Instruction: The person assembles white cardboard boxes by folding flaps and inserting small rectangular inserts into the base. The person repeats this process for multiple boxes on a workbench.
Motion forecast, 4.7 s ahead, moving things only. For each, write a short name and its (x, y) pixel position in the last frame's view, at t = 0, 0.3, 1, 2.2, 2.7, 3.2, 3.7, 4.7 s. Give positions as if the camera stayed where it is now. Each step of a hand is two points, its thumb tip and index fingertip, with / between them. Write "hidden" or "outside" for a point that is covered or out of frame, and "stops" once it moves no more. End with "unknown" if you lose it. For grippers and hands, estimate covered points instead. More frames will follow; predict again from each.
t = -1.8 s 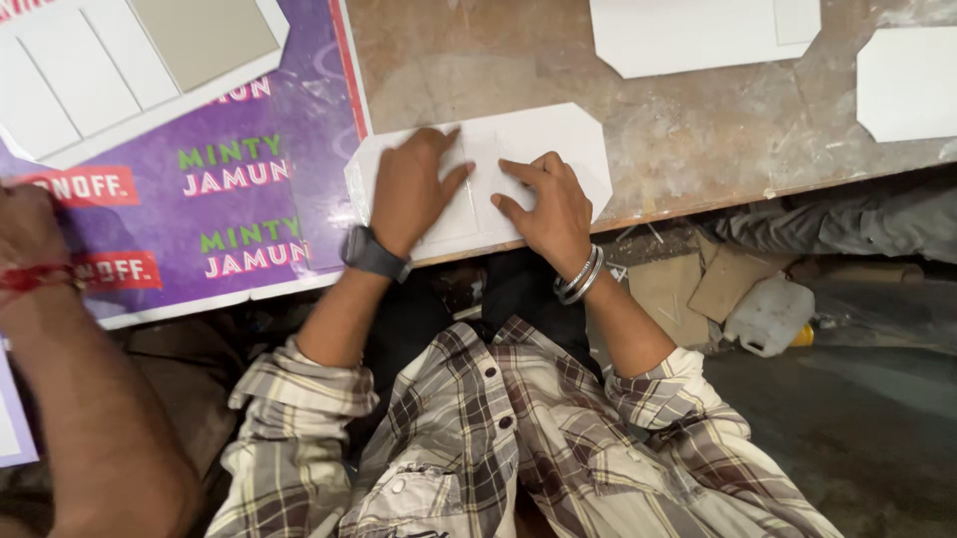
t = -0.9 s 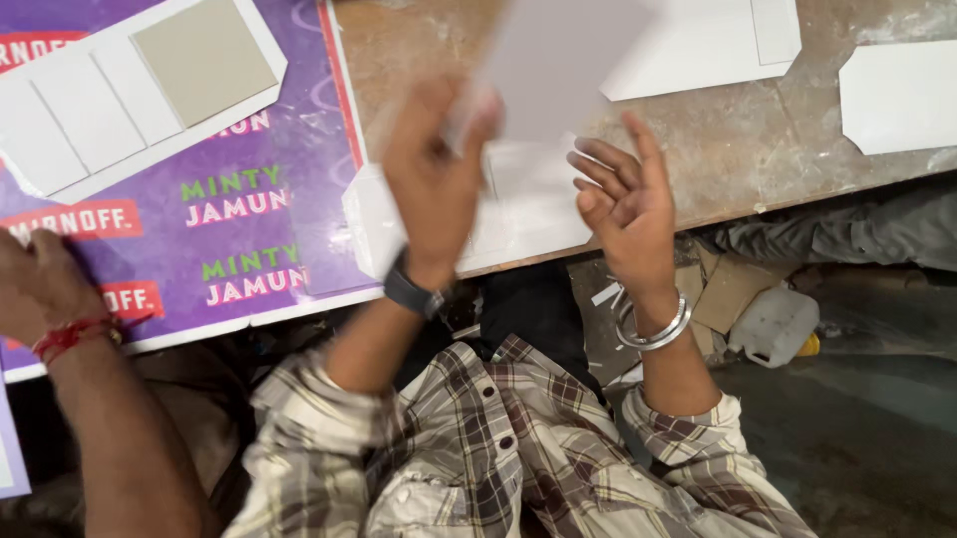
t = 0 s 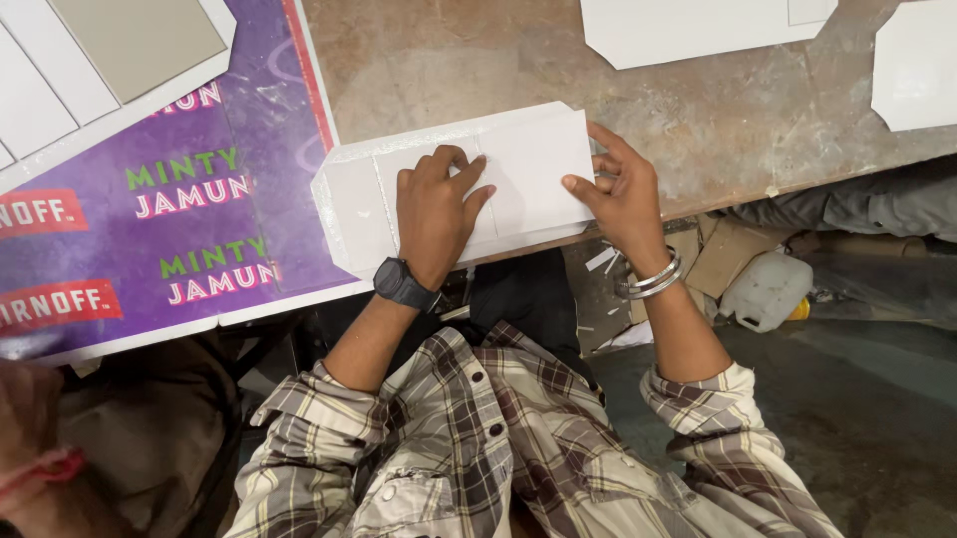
white cover sheet with clipped corners: (453, 190) (454, 188) (457, 193) (456, 197) (459, 191) (466, 184) (435, 172) (76, 71)
white cover sheet with clipped corners: (706, 25) (706, 25) (706, 25) (706, 25) (706, 25) (706, 25) (706, 25) (528, 152)
large white cardboard panel: (535, 173) (536, 173) (535, 184) (540, 192) (543, 180) (545, 172) (505, 169) (160, 67)
left hand: (492, 190)/(486, 159) (489, 190)/(484, 161) (489, 194)/(483, 166) (484, 196)/(478, 168) (485, 186)/(483, 162) (426, 130)/(415, 78) (352, 135)/(378, 49) (393, 127)/(387, 91)
right hand: (563, 178)/(585, 121) (563, 181)/(585, 123) (558, 191)/(581, 139) (560, 188)/(571, 144) (563, 184)/(572, 137) (569, 178)/(592, 124) (587, 173)/(631, 120) (587, 225)/(585, 216)

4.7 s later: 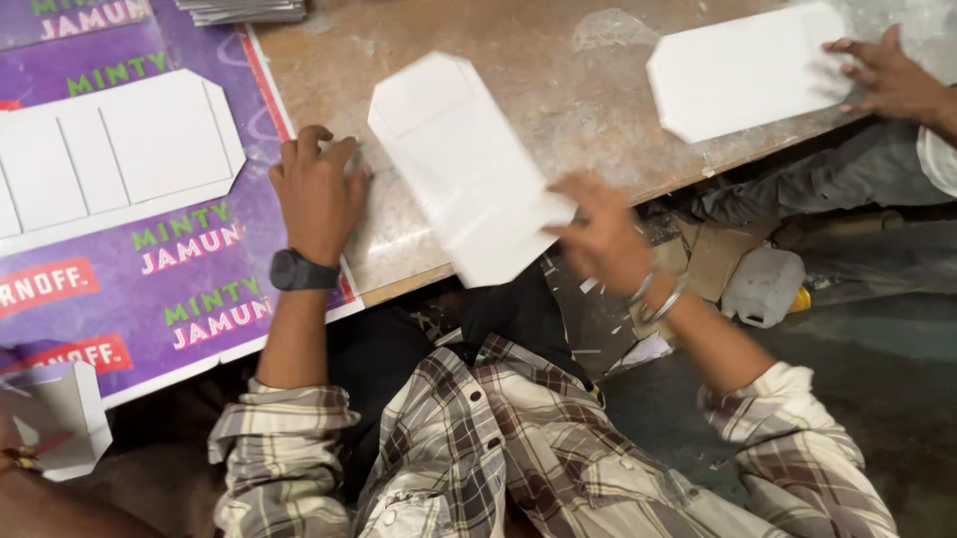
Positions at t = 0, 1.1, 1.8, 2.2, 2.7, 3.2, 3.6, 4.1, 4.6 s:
white cover sheet with clipped corners: (467, 167) (391, 224) (373, 216) (392, 209) (401, 209) (409, 216) (408, 237) (409, 223) (400, 218)
grey cardboard insert: hidden hidden hidden hidden hidden hidden (445, 67) (418, 224) (415, 224)
left hand: (367, 174)/(358, 143) (367, 264)/(351, 254) (365, 248)/(346, 231) (366, 244)/(345, 228) (365, 245)/(341, 224) (352, 243)/(346, 180) (344, 235)/(324, 188) (395, 237)/(381, 207) (395, 236)/(382, 207)
right hand: (555, 235)/(550, 226) (526, 167)/(517, 140) (386, 258)/(384, 222) (394, 244)/(387, 201) (396, 232)/(388, 186) outside (497, 119)/(500, 64) (453, 254)/(452, 218) (451, 257)/(449, 218)

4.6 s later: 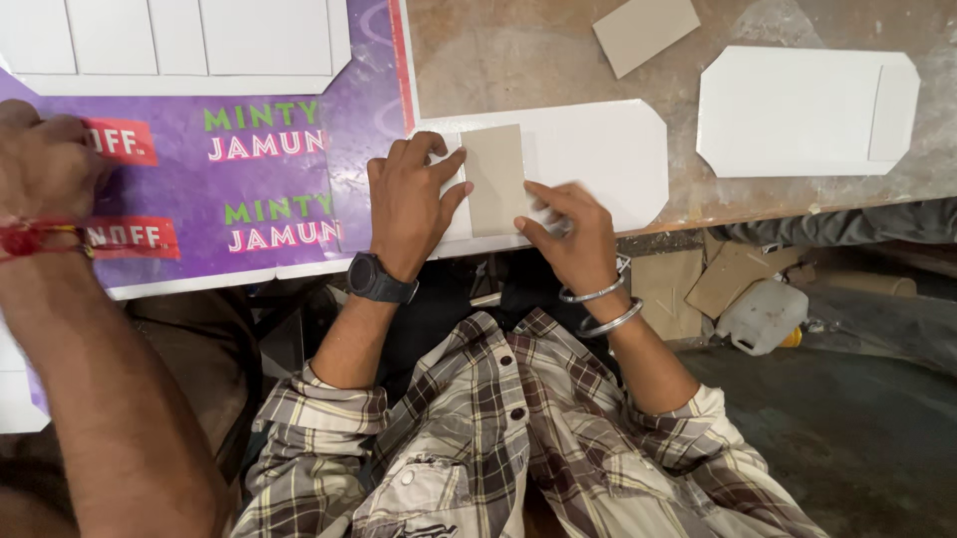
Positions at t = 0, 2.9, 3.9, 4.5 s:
white cover sheet with clipped corners: (535, 176) (550, 162) (526, 171) (526, 168)
grey cardboard insert: (495, 181) (521, 139) stops
narrow grey and white cardboard insert: (646, 28) hidden (539, 173) (539, 167)
left hand: (468, 189)/(463, 154) (501, 172)/(483, 102) (521, 186)/(518, 149) (520, 181)/(518, 144)

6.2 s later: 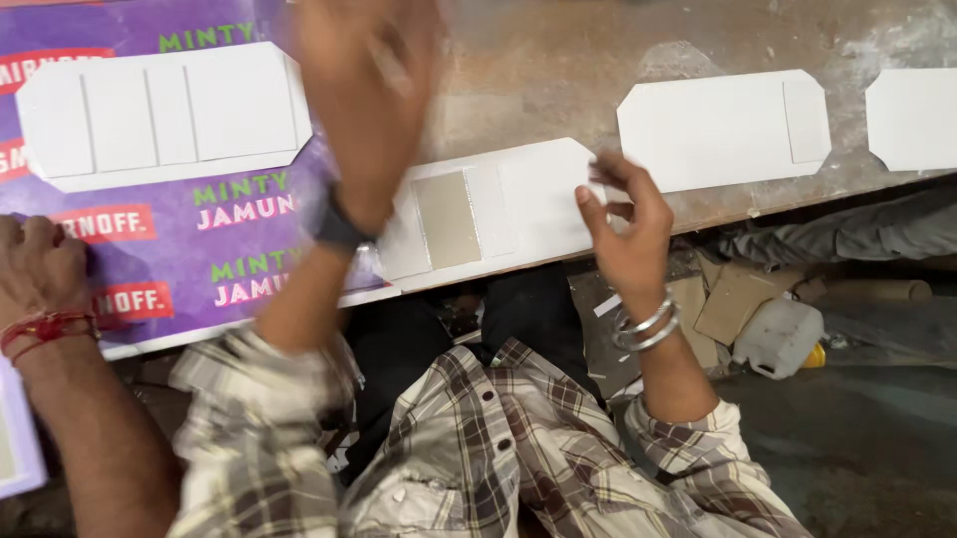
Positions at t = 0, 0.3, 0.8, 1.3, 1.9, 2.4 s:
large white cardboard panel: hidden (569, 181) (550, 202) stops
left hand: (426, 7)/outside (518, 207)/(510, 186) (507, 216)/(501, 187) stops
right hand: (578, 196)/(606, 156) (600, 210)/(630, 159) (581, 226)/(593, 186) (577, 230)/(595, 189) (576, 223)/(592, 196) (580, 223)/(593, 196)

